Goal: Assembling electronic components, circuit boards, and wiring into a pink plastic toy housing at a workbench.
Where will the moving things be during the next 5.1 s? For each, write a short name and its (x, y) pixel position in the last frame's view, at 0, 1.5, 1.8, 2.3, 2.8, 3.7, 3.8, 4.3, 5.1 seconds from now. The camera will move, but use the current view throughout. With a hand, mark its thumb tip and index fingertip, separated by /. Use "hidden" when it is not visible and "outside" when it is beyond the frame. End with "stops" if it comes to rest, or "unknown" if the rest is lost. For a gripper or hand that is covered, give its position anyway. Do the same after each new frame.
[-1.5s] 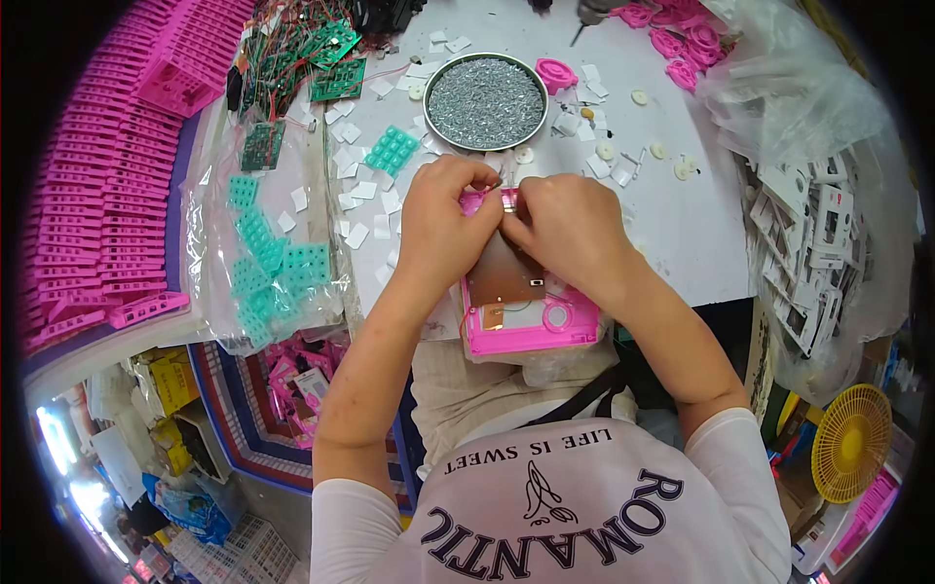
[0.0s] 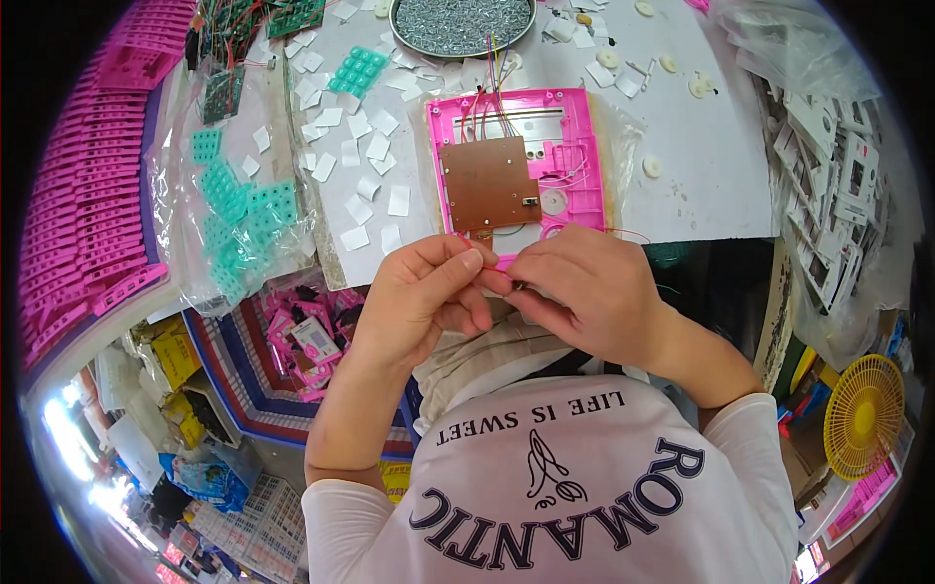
left hand: (467, 250)/(489, 257) (510, 289)/(525, 257) (549, 310)/(578, 274) (559, 309)/(589, 268) (557, 295)/(585, 264) (493, 118)/(496, 94) (493, 118)/(506, 94) (451, 120)/(451, 102) (476, 138)/(477, 127)
right hand: (520, 301)/(515, 273) (597, 275)/(593, 255) (616, 273)/(601, 246) (624, 298)/(608, 256) (625, 243)/(600, 204) (535, 104)/(521, 77) (534, 107)/(530, 87) (538, 122)/(539, 112) (527, 118)/(526, 98)

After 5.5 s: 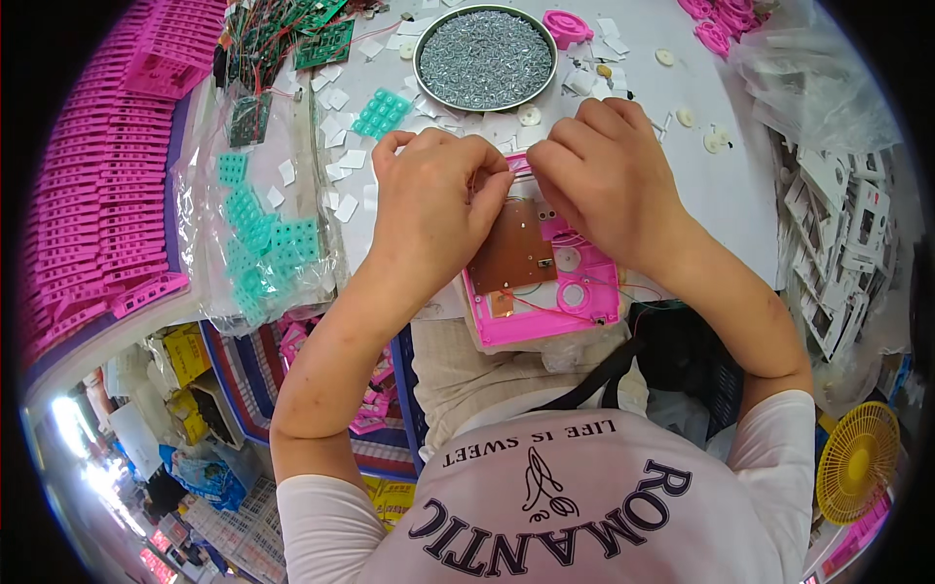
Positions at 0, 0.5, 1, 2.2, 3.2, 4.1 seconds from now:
left hand: (502, 179)/(498, 173) (531, 203)/(536, 196) (535, 202)/(537, 193) (533, 192)/(525, 177) (391, 144)/(383, 130) (497, 198)/(496, 177)
right hand: (551, 185)/(555, 175) (569, 262)/(570, 247) (580, 249)/(582, 239) (560, 213)/(563, 203) (581, 262)/(564, 223) (517, 192)/(507, 186)

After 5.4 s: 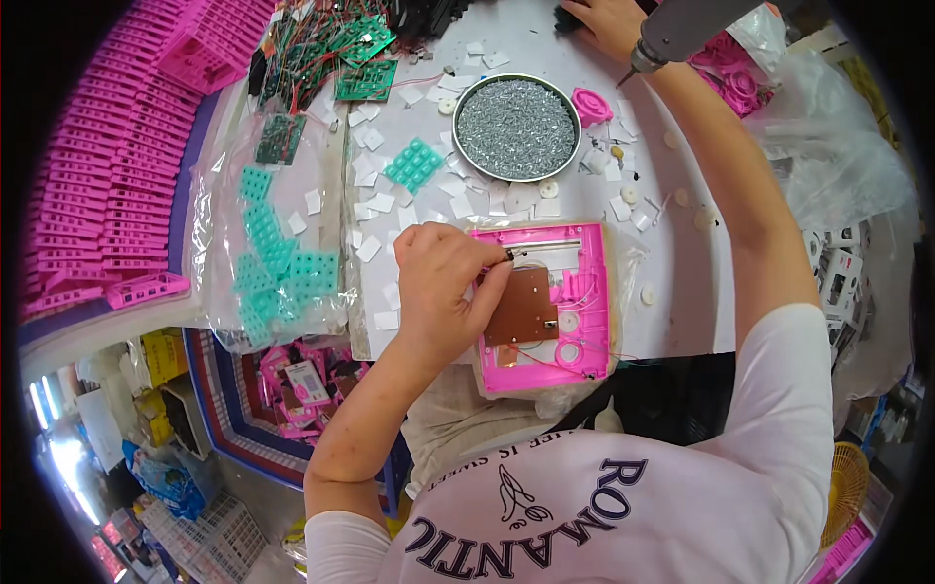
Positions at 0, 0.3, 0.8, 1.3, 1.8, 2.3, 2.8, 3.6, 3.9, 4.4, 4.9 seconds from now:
black plastic mechanism: (570, 19) (652, 100) (541, 285) (541, 296) (542, 292) (546, 293) (535, 288) (529, 295) (528, 298) (535, 291) (540, 287)
gray electric screwdriver: (694, 25) (694, 25) (694, 25) (694, 25) (694, 25) (694, 25) (694, 25) (694, 25) (694, 25) (694, 25) (742, 62)
left hand: (505, 266)/(503, 261) (498, 266)/(498, 262) (499, 278)/(496, 269) (504, 292)/(506, 279) (508, 289)/(511, 278) (497, 308)/(504, 295) (506, 297)/(504, 289) (506, 285)/(495, 281) (507, 289)/(492, 285) (512, 277)/(502, 269) (537, 122)/(522, 119)
right hand: (589, 29)/outside (650, 113)/(659, 85) (555, 321)/(543, 263) (551, 320)/(541, 267) (544, 318)/(541, 272) (546, 323)/(534, 293) (555, 328)/(546, 289) (539, 326)/(538, 296) (546, 327)/(541, 298) (566, 324)/(539, 280) (774, 18)/outside

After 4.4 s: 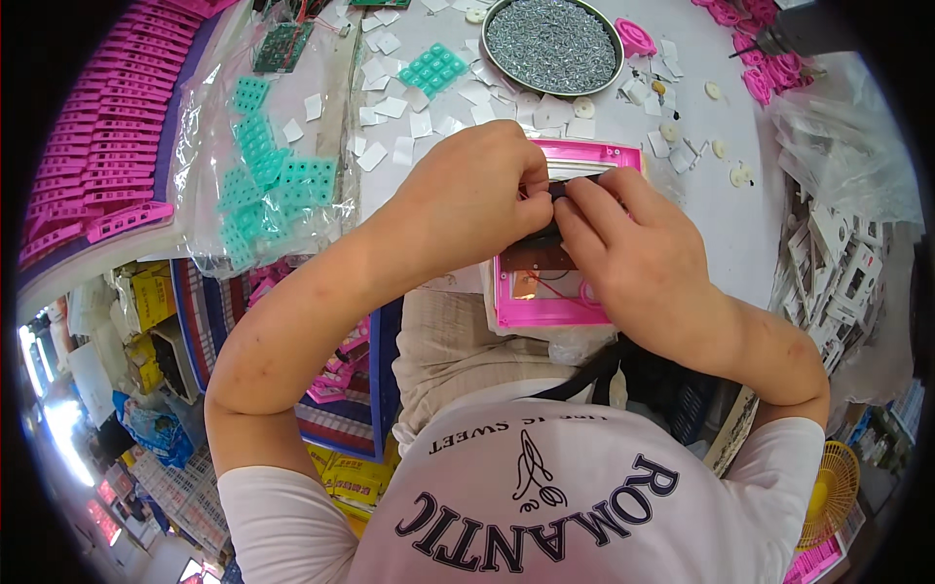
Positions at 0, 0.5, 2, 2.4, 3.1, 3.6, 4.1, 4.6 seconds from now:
black plastic mechanism: (552, 222) (559, 219) (564, 219) (553, 233) (568, 235) (560, 232) (567, 225) (569, 162)
gray electric screwdriver: (811, 29) (802, 24) (845, 282) (798, 266) (756, 383) (782, 350) hidden hidden
left hand: (534, 198)/(523, 188) (571, 44)/(553, 40) (546, 258)/(527, 211) (540, 263)/(535, 209) (551, 268)/(539, 212) (549, 269)/(538, 218) (545, 265)/(539, 204) (546, 241)/(533, 164)

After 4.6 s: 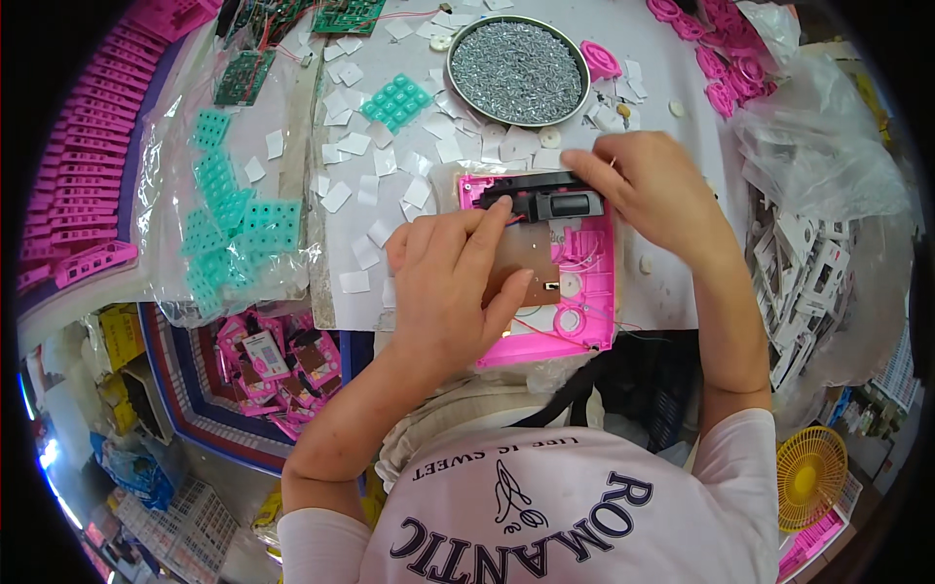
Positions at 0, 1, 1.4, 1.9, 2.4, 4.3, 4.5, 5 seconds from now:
black plastic mechanism: (541, 197) (552, 215) (604, 205) (611, 200) (597, 199) hidden hidden hidden
gray electric screwdriver: (860, 122) (765, 12) (874, 192) (881, 209) (809, 156) hidden hidden hidden
left hand: (518, 276)/(504, 201) (520, 69)/(513, 67) (563, 193)/(560, 191) (573, 204)/(564, 188) (560, 220)/(553, 190) (505, 310)/(509, 299) (428, 324)/(432, 314) (304, 275)/(293, 270)

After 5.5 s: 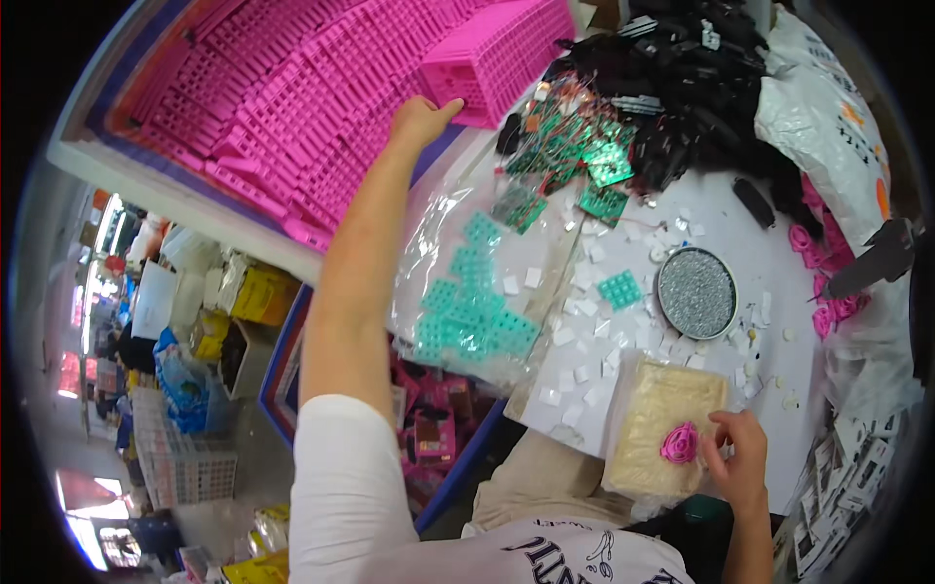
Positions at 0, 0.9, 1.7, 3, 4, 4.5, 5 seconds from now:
empty pink toy housing with cutouts: hidden (486, 259) (654, 413) (682, 384) (672, 414) (675, 400) (664, 391)
white printed faceplate: hidden hidden hidden (628, 426) (626, 436) (631, 416) (627, 403)
left hand: (463, 106)/(433, 121) (415, 266)/(417, 234) (615, 394)/(628, 362) (620, 455)/(575, 353) (638, 466)/(585, 361) (630, 433)/(599, 337) (631, 421)/(589, 332)
right hand: (707, 441)/(716, 423) (836, 426)/(851, 412) unknown

